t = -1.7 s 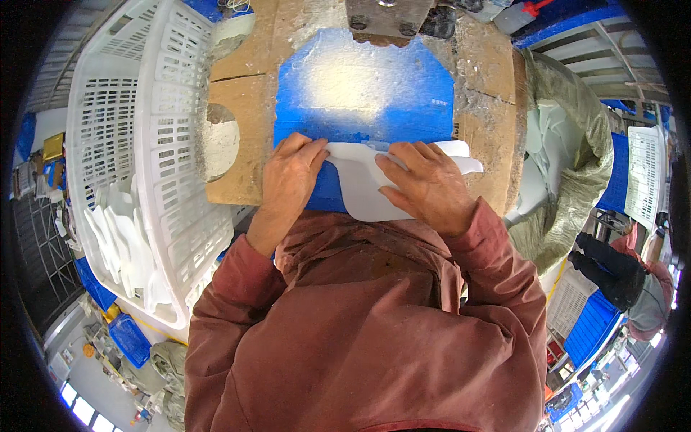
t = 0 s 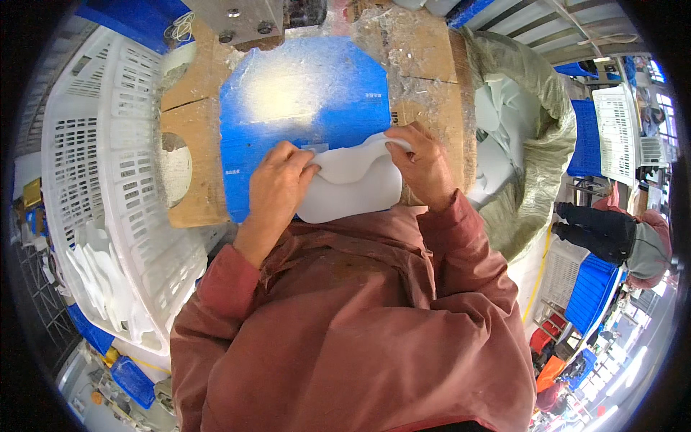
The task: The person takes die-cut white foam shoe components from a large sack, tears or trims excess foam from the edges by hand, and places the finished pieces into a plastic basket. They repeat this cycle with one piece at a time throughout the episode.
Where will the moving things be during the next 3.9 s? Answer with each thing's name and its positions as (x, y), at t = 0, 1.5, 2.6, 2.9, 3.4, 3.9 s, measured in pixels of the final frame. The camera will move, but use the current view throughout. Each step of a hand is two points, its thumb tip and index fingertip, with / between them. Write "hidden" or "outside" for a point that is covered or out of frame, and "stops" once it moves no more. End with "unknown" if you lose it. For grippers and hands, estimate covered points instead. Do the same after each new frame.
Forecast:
white die-cut foam shoe piece: (350, 181) (350, 177) (353, 178) (351, 175) (368, 165) (368, 206)
left hand: (314, 168)/(311, 157) (368, 156)/(364, 141) (368, 158)/(363, 149) (373, 156)/(369, 151) (374, 145)/(375, 130) (331, 217)/(327, 181)
right hand: (392, 147)/(390, 136) (403, 150)/(407, 143) (407, 139)/(413, 138) (410, 137)/(412, 136) (404, 129)/(403, 115) (423, 187)/(417, 147)

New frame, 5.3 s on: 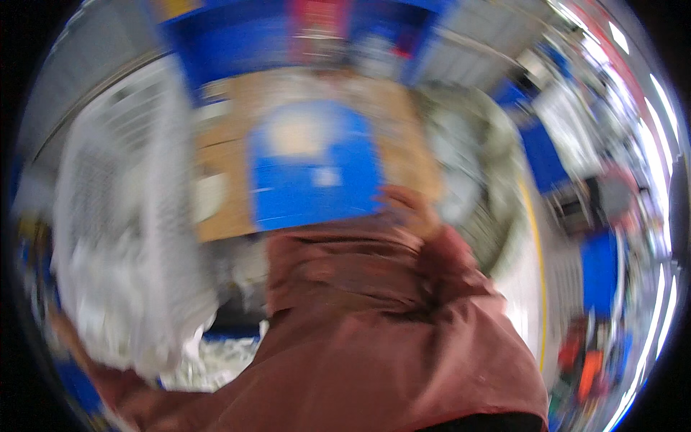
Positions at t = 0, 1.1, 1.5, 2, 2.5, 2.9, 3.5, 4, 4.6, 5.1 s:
right hand: (390, 202)/(380, 191) (430, 256)/(425, 250) (428, 260)/(423, 254) (429, 261)/(424, 255) (428, 262)/(423, 257) (432, 266)/(428, 261) (437, 270)/(434, 264) (406, 210)/(401, 205) (391, 223)/(385, 215) (374, 240)/(365, 226)

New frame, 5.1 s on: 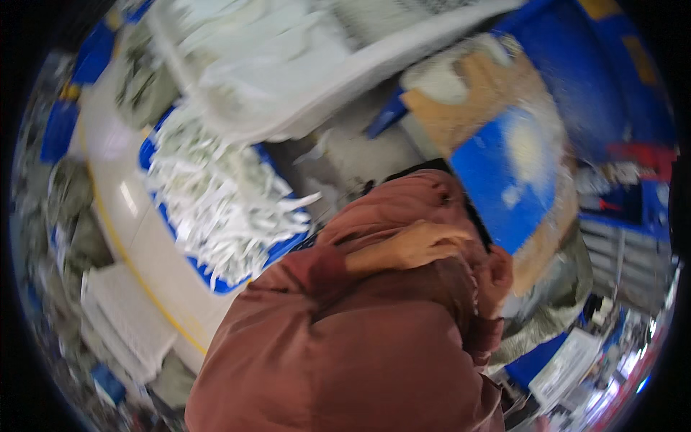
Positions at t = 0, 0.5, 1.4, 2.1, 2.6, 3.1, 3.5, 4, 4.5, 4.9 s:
left hand: (454, 248)/(463, 241) (456, 235)/(454, 234) (486, 261)/(482, 254) (497, 268)/(498, 264) (490, 254)/(493, 251) (492, 264)/(494, 260) (494, 268)/(498, 266) (490, 275)/(493, 272) (496, 275)/(500, 273) (495, 293)/(501, 289)
right hand: (479, 264)/(486, 249) (468, 253)/(482, 243) (488, 278)/(503, 279) (492, 281)/(503, 281) (491, 274)/(498, 271) (490, 279)/(494, 275) (490, 284)/(502, 280) (489, 287)/(503, 286) (489, 294)/(491, 291) (495, 302)/(498, 291)

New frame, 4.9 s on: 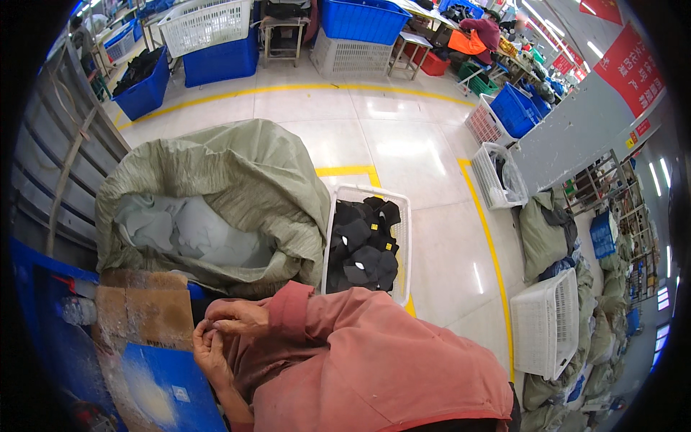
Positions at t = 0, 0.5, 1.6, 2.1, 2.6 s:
left hand: (214, 330)/(206, 319) (217, 315)/(209, 303) (219, 312)/(220, 305) (199, 366)/(190, 356) (198, 373)/(185, 363)
right hand: (218, 327)/(210, 324) (224, 317)/(216, 317) (233, 277)/(242, 281) (177, 327)/(172, 327) (173, 328)/(175, 328)

